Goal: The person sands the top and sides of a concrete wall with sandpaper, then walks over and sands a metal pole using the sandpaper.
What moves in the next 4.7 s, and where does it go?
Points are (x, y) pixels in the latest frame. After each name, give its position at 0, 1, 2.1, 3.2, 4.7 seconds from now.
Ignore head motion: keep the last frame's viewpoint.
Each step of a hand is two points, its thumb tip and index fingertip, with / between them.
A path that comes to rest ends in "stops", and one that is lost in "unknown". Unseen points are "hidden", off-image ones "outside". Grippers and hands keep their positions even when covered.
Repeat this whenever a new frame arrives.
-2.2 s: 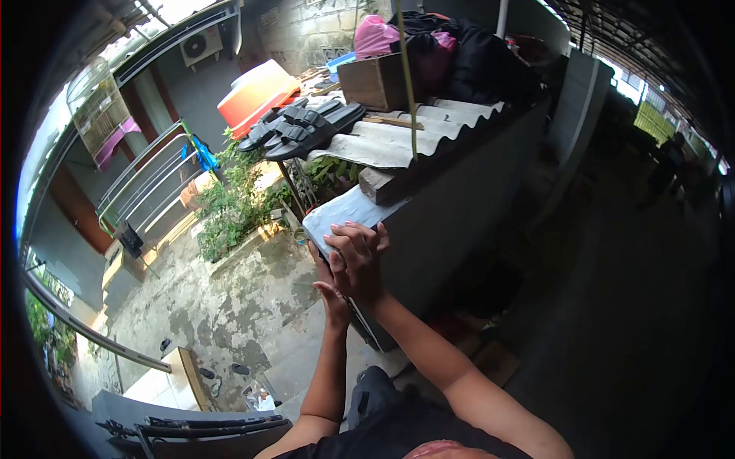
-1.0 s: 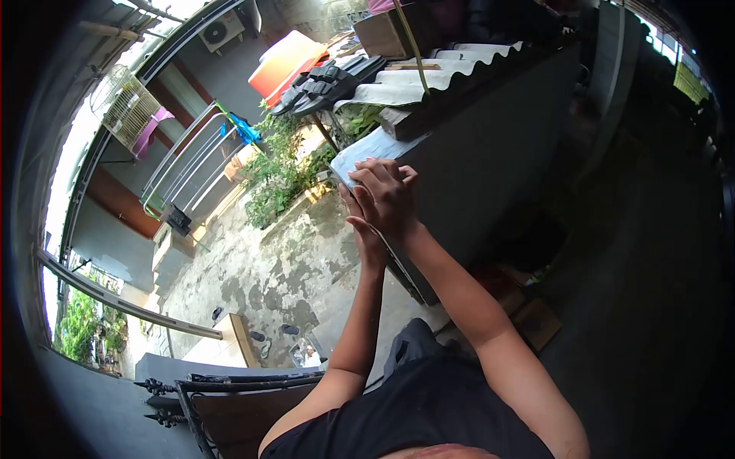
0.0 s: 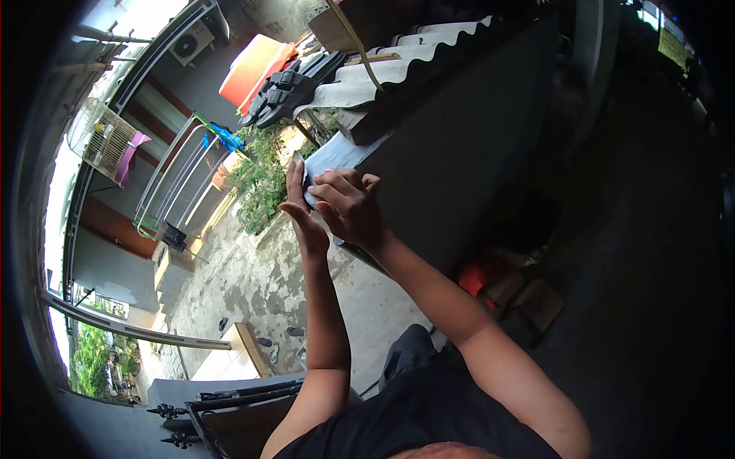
small sheet of sandpaper: (303, 170) (293, 194) (310, 208) (316, 227) (302, 203)
left hand: (283, 209)/(297, 163) (288, 227)/(293, 187) (306, 236)/(310, 203) (310, 242)/(311, 209) (295, 219)/(307, 195)
right hand: (317, 204)/(317, 191) (318, 208)/(311, 190) (319, 205)/(313, 191) (306, 204)/(308, 196) (430, 292)/(428, 269)

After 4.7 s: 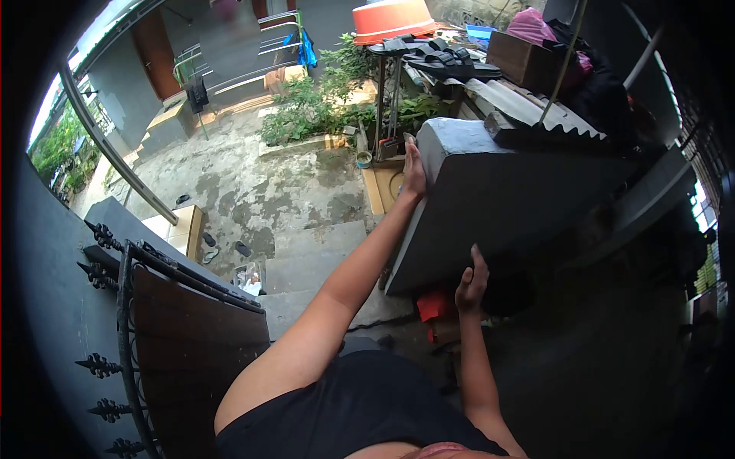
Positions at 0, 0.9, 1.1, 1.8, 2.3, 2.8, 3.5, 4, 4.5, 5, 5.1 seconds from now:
small sheet of sandpaper: (413, 143) hidden hidden hidden hidden hidden hidden hidden (426, 158) stops
left hand: (407, 150)/(415, 141) (415, 153)/(434, 155) (421, 146)/(437, 148) (409, 150)/(423, 151) (407, 150)/(425, 150) unknown
right hand: (467, 276)/(472, 259) (442, 450)/(439, 454) (486, 431)/(487, 431) (454, 405)/(455, 413) (468, 394)/(475, 394) (504, 432)/(494, 430) (504, 435)/(494, 432) (530, 314)/(529, 313) (466, 389)/(467, 394) (480, 326)/(479, 330) (476, 331)/(475, 335)

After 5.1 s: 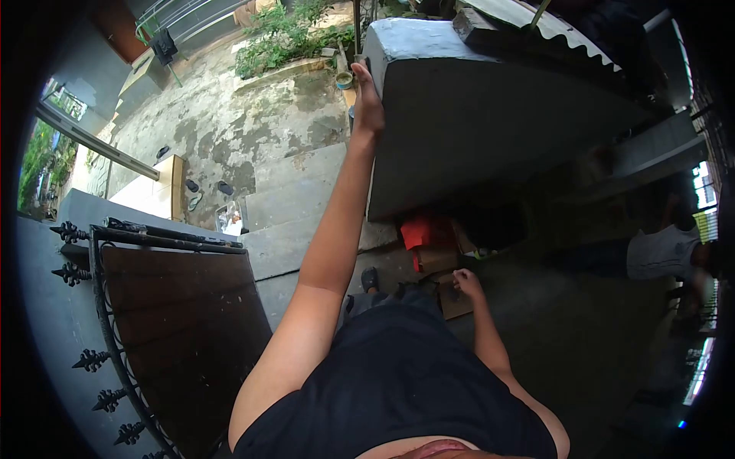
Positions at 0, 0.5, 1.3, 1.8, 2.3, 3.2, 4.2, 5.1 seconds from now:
small sheet of sandpaper: (366, 69) (365, 67) hidden hidden hidden (368, 77) (328, 102) (359, 103)
left hand: (358, 65)/(394, 51) (351, 66)/(378, 51) (349, 75)/(384, 68) (349, 75)/(382, 70) (343, 70)/(382, 64) (356, 85)/(368, 72) (322, 94)/(328, 98) (358, 119)/(359, 107)
right hand: (455, 272)/(455, 276) (455, 310)/(455, 315) (492, 378)/(478, 374) (534, 260)/(533, 258) (467, 343)/(469, 346) (473, 296)/(474, 300) (474, 258)/(472, 262) (431, 89)/(440, 90)

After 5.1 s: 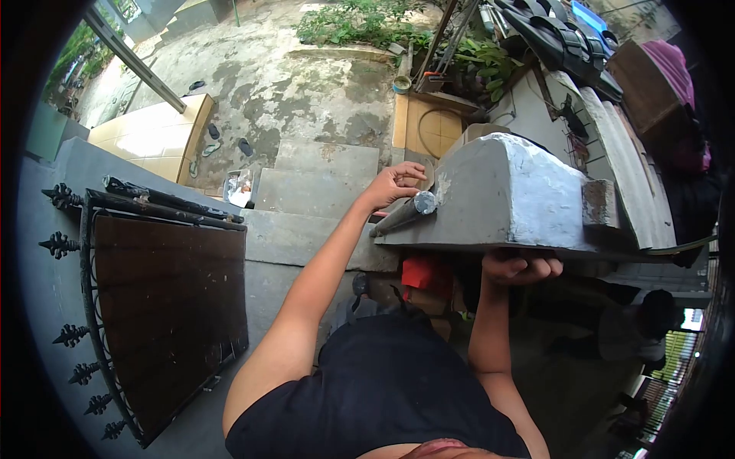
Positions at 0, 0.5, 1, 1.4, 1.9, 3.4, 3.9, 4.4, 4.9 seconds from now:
small sheet of sandpaper: (426, 174) (427, 175) (422, 176) (417, 172) (418, 176) (378, 180) (369, 216) (379, 222) (382, 219)
left hand: (418, 194)/(424, 179) (422, 194)/(424, 185) (417, 198)/(418, 188) (418, 189)/(416, 176) (415, 192)/(418, 166) (379, 196)/(377, 176) (372, 226)/(368, 208) (383, 231)/(379, 214) (387, 227)/(383, 209)
right hand: (522, 258)/(528, 252) (520, 258)/(524, 251) (520, 247)/(524, 252) (518, 251)/(522, 248) (517, 250)/(523, 248) (515, 238)/(528, 246) (521, 249)/(525, 252) (557, 309)/(561, 292) (536, 259)/(547, 231)

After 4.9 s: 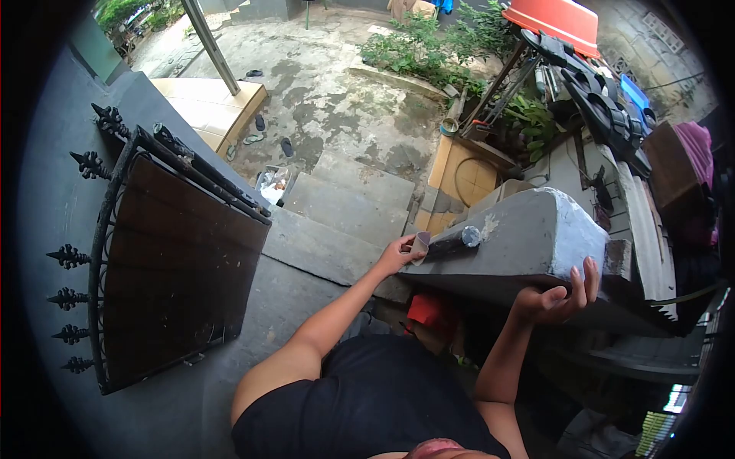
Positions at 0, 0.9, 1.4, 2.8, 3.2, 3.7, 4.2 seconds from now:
small sheet of sandpaper: (420, 246) (415, 251) (416, 250) (446, 250) (446, 244) (448, 229) (461, 280)
left hand: (424, 254)/(422, 237) (420, 260)/(416, 243) (422, 260)/(415, 242) (456, 263)/(453, 232) (456, 256)/(458, 230) (455, 253)/(449, 218) (466, 298)/(463, 269)

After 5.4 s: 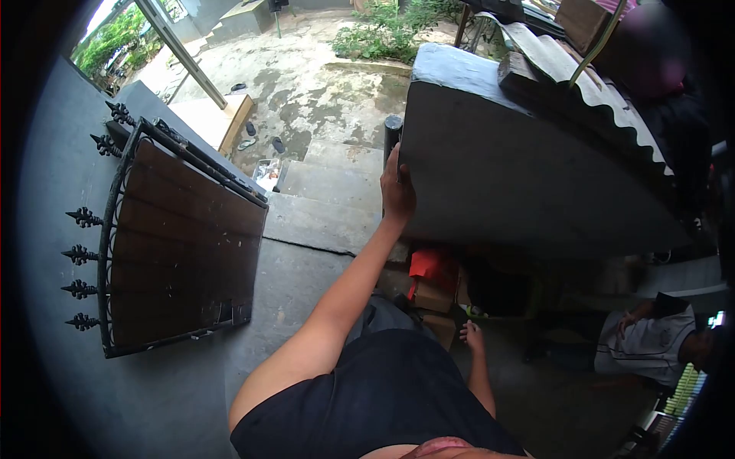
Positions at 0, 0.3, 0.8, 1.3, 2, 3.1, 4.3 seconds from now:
small sheet of sandpaper: (401, 161) (399, 162) (399, 160) (395, 162) (391, 169) (386, 185) (374, 202)
left hand: (404, 163)/(399, 145) (403, 160)/(398, 143) (400, 158)/(396, 141) (397, 162)/(394, 144) (393, 171)/(390, 158) (385, 186)/(386, 179) (377, 206)/(378, 203)
right hand: (469, 321)/(463, 327) (466, 321)/(461, 328) (462, 327)/(459, 334) (461, 325)/(458, 331) (608, 339)/(601, 342) (484, 333)/(480, 340) (457, 102)/(476, 99)

